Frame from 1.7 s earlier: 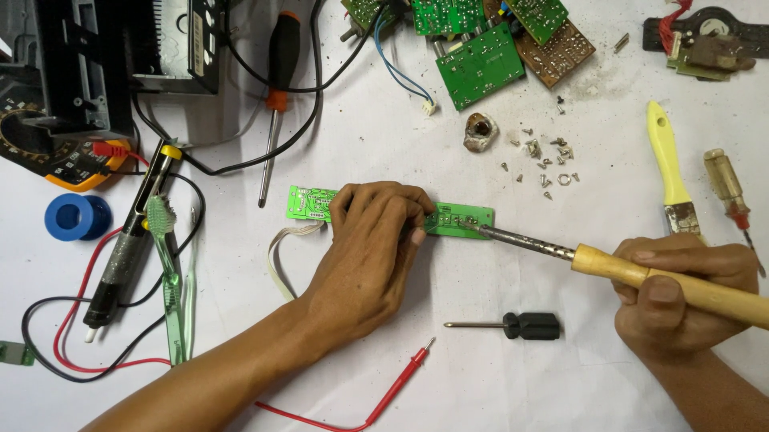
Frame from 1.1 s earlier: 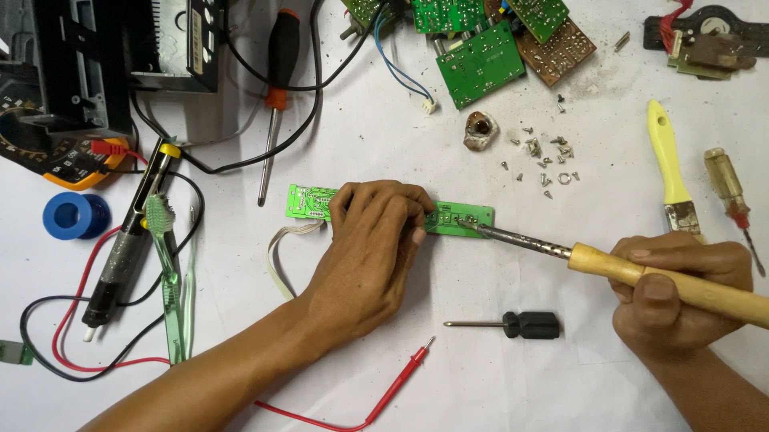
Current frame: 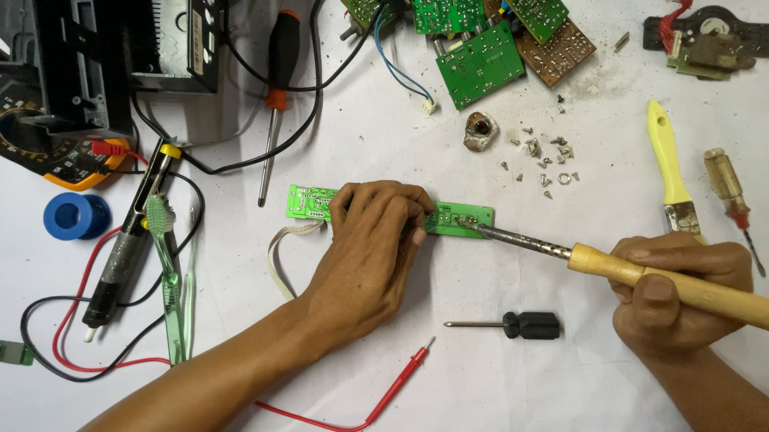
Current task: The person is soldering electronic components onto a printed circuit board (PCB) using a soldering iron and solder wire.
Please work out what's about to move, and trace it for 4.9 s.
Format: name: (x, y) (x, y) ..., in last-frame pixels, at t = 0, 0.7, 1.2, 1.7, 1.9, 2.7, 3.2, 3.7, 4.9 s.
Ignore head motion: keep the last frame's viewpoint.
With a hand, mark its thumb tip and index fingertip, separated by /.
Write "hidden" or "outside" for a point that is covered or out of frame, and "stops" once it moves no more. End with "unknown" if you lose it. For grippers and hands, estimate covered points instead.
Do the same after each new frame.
wooden-handled soldering iron: (591, 260) (591, 261) (602, 263) (619, 252) (630, 242) (653, 213) (632, 224) (638, 222) (537, 221)
long green circuit board with ribbon cable: (390, 211) (391, 212) (390, 211) (390, 212) (391, 215) (419, 227) (407, 229) (403, 230) (405, 245)
thin piece of solder wire: (437, 224) (437, 225) (436, 224) (436, 226) (435, 230) (435, 237) (419, 226) (420, 234) (475, 285)
left hand: (415, 226)/(420, 231) (414, 227)/(419, 232) (417, 227)/(421, 229) (415, 227)/(419, 232) (415, 234)/(417, 236) (416, 239)/(410, 234) (406, 225)/(402, 225) (409, 230)/(411, 219) (447, 286)/(450, 275)
right hand: (652, 275)/(656, 258) (650, 273)/(652, 255) (669, 270)/(667, 258) (696, 251)/(685, 261) (708, 241)/(689, 246) (726, 217)/(714, 213) (697, 226)/(685, 222) (709, 223)/(691, 220) (475, 298)/(518, 264)

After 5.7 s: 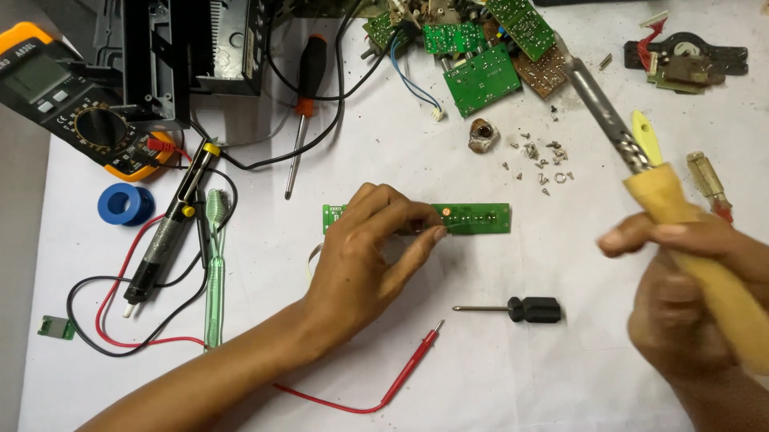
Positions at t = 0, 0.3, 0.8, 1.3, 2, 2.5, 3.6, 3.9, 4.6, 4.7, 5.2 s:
wooden-handled soldering iron: (660, 196) (672, 206) (649, 230) (611, 272) (595, 279) (592, 279) (590, 275) (591, 275) (601, 281) (599, 281) (587, 275)
thin piece of solder wire: (454, 224) (443, 218) stops
left hand: (441, 230)/(437, 219) (429, 225)/(428, 220) stops
right hand: (681, 270)/(666, 238) (725, 232)/(712, 207) (710, 236)/(690, 242) (662, 287)/(671, 282) (640, 302)/(660, 287) (639, 304)/(652, 288) (637, 298)/(656, 281) (635, 301)/(658, 281) (656, 310)/(657, 291) (649, 305)/(653, 289) (635, 300)/(662, 281)

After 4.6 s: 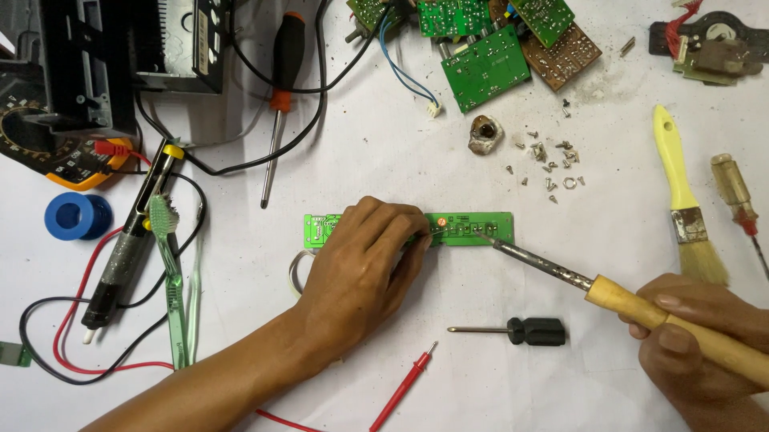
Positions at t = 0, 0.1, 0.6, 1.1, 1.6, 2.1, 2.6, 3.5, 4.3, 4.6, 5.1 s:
wooden-handled soldering iron: (610, 295) (609, 295) (596, 289) (593, 289) (594, 291) (595, 291) (594, 292) (611, 290) (754, 122) (679, 239) (626, 276)
left hand: (426, 234)/(424, 232) (424, 234)/(424, 232) (423, 237)/(426, 231) (423, 237)/(423, 234) (424, 237)/(422, 234) (423, 237)/(424, 234) (422, 237)/(422, 234) (422, 237)/(425, 231) (418, 244)/(426, 228) (415, 246)/(420, 238) (417, 246)/(415, 246)
right hand: (672, 334)/(672, 308) (664, 326)/(668, 305) (650, 322)/(680, 300) (647, 325)/(674, 303) (646, 328)/(679, 307) (644, 322)/(665, 304) (645, 327)/(666, 305) (679, 326)/(679, 302) outside (723, 253)/(719, 262) (692, 280)/(688, 283)

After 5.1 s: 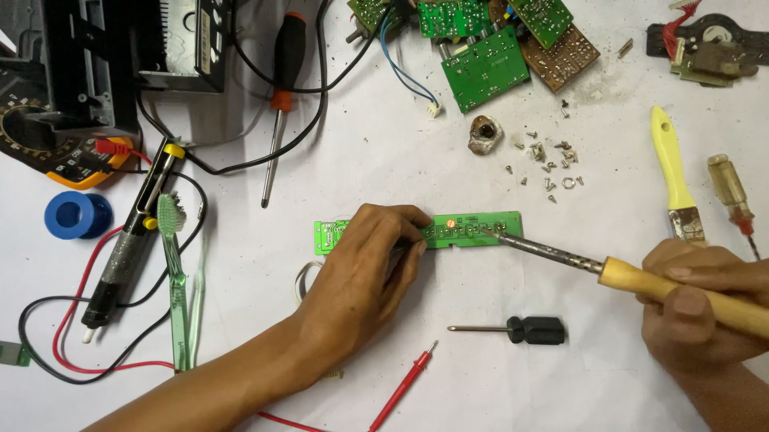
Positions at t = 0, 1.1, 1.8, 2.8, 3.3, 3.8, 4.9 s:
wooden-handled soldering iron: (622, 276) (601, 283) (598, 281) (597, 283) (605, 283) (635, 265) (681, 126)
right hand: (687, 280)/(683, 282) (656, 293)/(677, 278) (654, 293)/(675, 282) (650, 297)/(675, 282) (663, 296)/(678, 287) (706, 268)/(701, 271) (764, 113)/(729, 129)

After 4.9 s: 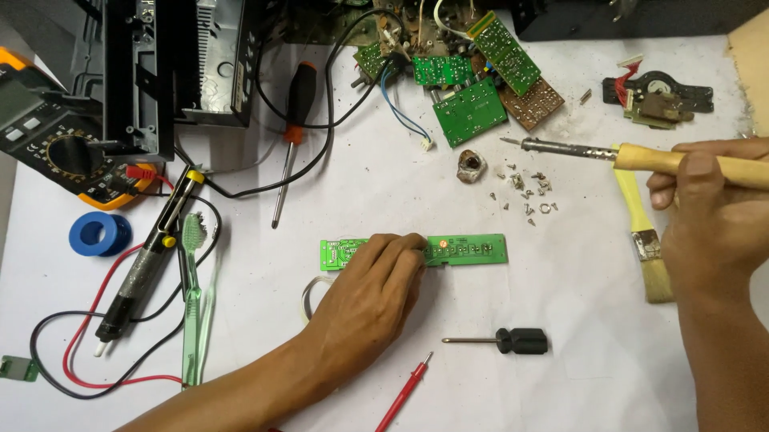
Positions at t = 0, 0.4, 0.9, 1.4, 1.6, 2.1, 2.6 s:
wooden-handled soldering iron: (637, 158) (601, 172) (605, 175) (592, 178) (588, 180) (582, 182) (602, 180)
left hand: (415, 266)/(420, 261) (428, 247)/(425, 238) (439, 159)/(431, 160) (433, 150)/(433, 162) stops
right hand: (700, 149)/(676, 162) (647, 157)/(658, 169) (651, 163)/(648, 171) (637, 167)/(642, 173) (633, 169)/(639, 175) (624, 173)/(637, 176) (652, 168)/(651, 175)

